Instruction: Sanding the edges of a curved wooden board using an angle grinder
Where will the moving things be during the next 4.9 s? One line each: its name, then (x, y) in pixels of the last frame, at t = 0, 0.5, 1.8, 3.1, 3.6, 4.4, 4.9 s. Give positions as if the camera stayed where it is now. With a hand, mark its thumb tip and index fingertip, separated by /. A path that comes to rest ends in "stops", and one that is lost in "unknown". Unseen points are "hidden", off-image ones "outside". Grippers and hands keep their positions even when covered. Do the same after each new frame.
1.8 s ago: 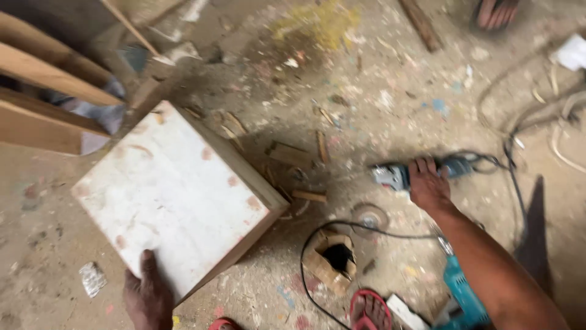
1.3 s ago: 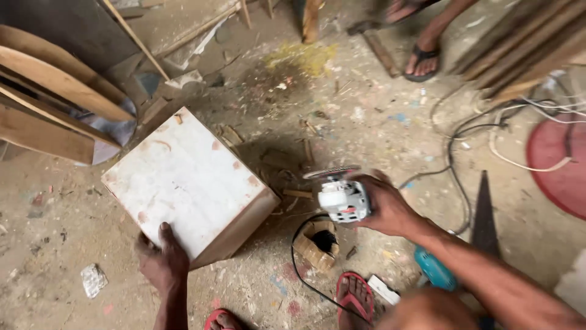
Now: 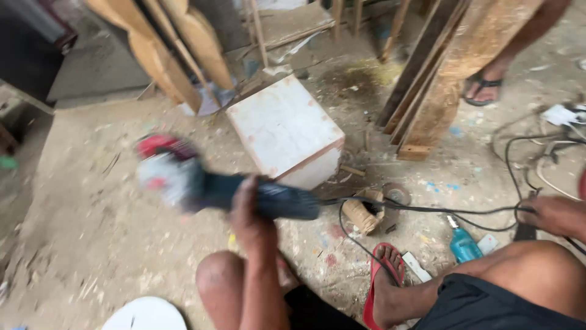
blue and silver angle grinder: (224, 191) (391, 177) (468, 132) hidden hidden (444, 115) (423, 100)
stack of thin wooden boards: (444, 73) (444, 73) (450, 12) (398, 91) (334, 116) (236, 238) (244, 270)
left hand: (249, 188)/(256, 180) (434, 201)/(422, 185) (434, 88)/(404, 35) (489, 68)/outside (394, 45)/outside (252, 261)/(211, 243) (247, 258)/(226, 254)
right hand: (519, 216)/(521, 214) (416, 230)/(417, 201) (458, 128)/(458, 114) unknown

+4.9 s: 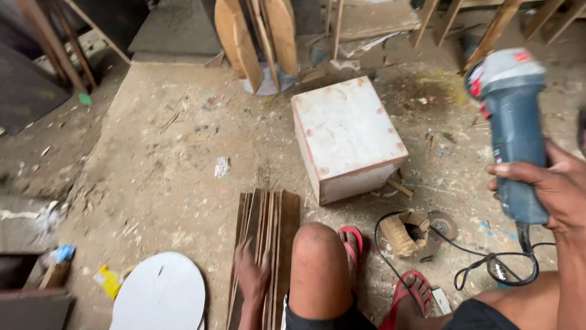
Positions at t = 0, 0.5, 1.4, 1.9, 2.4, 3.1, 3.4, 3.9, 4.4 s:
blue and silver angle grinder: (515, 133) (533, 154) (518, 151) (530, 166) (519, 156) (505, 147) (509, 156) (529, 126) (412, 149)
white-topped wooden box: (349, 136) (354, 124) (370, 139) (372, 151) (347, 174) (349, 179) (351, 186) (352, 179) (344, 198)
stack of thin wooden boards: (264, 261) (261, 241) stops
left hand: (269, 250)/(250, 240) (347, 155)/(321, 141) (399, 219)/(404, 195) (388, 111)/(368, 91) (336, 126)/(309, 121) (355, 133)/(326, 127) (345, 134)/(318, 132) (340, 135)/(312, 121) (411, 153)/(409, 155)
right hand: (506, 173)/(511, 144) (518, 188)/(514, 167) (512, 180)/(500, 163) (518, 194)/(511, 176) (515, 179)/(504, 162) (510, 178)/(487, 162) (510, 178)/(486, 167) (516, 184)/(503, 151) (416, 212)/(436, 161)

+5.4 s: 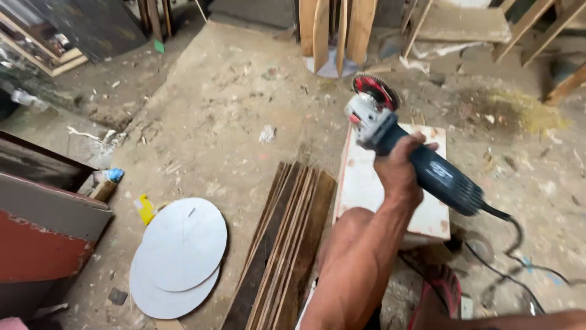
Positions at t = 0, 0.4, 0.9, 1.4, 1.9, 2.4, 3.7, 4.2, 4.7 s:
blue and silver angle grinder: (412, 154) (404, 148) (422, 155) (429, 163) (419, 144) (414, 145) (492, 177) hidden hidden
left hand: (415, 136)/(403, 141) (411, 135)/(408, 136) (443, 145)/(430, 153) (447, 151)/(428, 163) (424, 134)/(413, 151) (420, 134)/(406, 157) (273, 236)/(266, 236) (294, 311)/(286, 293) (261, 320)/(256, 313)

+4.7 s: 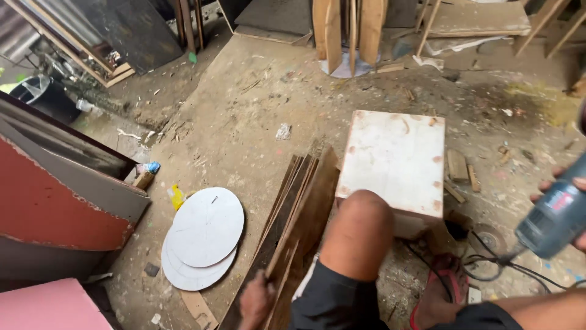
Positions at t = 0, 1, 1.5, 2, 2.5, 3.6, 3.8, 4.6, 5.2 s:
blue and silver angle grinder: hidden (562, 170) (502, 157) (463, 163) (461, 179) (442, 177) (467, 175) (482, 167) (489, 163)
curved wooden board: (300, 234) (388, 150) (391, 160) (398, 159) (397, 158) (391, 157) (392, 157) (395, 150) (396, 154)
left hand: (271, 286)/(268, 280) (358, 151)/(350, 138) (379, 171)/(368, 145) (380, 173)/(373, 151) (379, 171)/(373, 149) (376, 170)/(366, 148) (377, 170)/(368, 148) (379, 168)/(369, 147) (384, 168)/(368, 145)

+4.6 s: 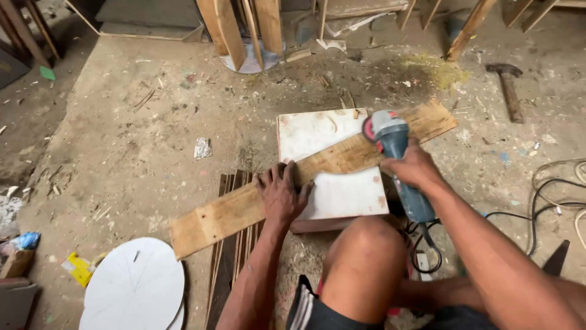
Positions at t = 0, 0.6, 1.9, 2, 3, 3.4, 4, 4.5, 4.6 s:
blue and silver angle grinder: (399, 161) (405, 159) (424, 136) (420, 134) (362, 179) (357, 188) (421, 168) (411, 169) (394, 171)
curved wooden board: (319, 165) (320, 168) (327, 161) (326, 164) (312, 163) (310, 173) (309, 174) (308, 171) (307, 170)
left hand: (308, 189)/(292, 168) (313, 187)/(290, 165) (311, 183)/(289, 160) (312, 183)/(290, 160) (301, 190)/(284, 165) (299, 193)/(286, 171) (292, 197)/(282, 172) stops
right hand: (385, 167)/(404, 154) (392, 167)/(404, 151) (411, 138)/(424, 130) (409, 137)/(420, 126) (349, 193)/(364, 175) (339, 198)/(353, 175) (397, 167)/(421, 157) (388, 175)/(409, 158) (376, 177)/(394, 159)

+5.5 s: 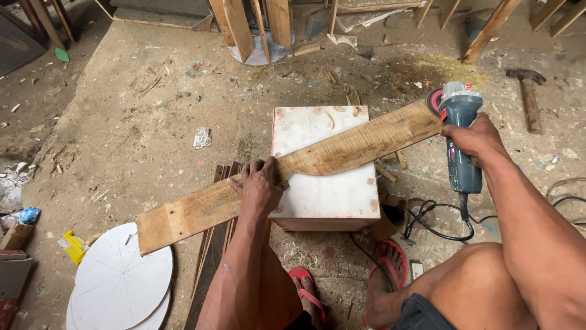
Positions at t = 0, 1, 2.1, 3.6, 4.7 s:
blue and silver angle grinder: (461, 136) (442, 129) (409, 137) (431, 145) (348, 176)
right hand: (444, 132)/(459, 130) (424, 128)/(435, 127) (388, 143)/(409, 128) (417, 145)/(432, 133) (331, 188)/(348, 166)

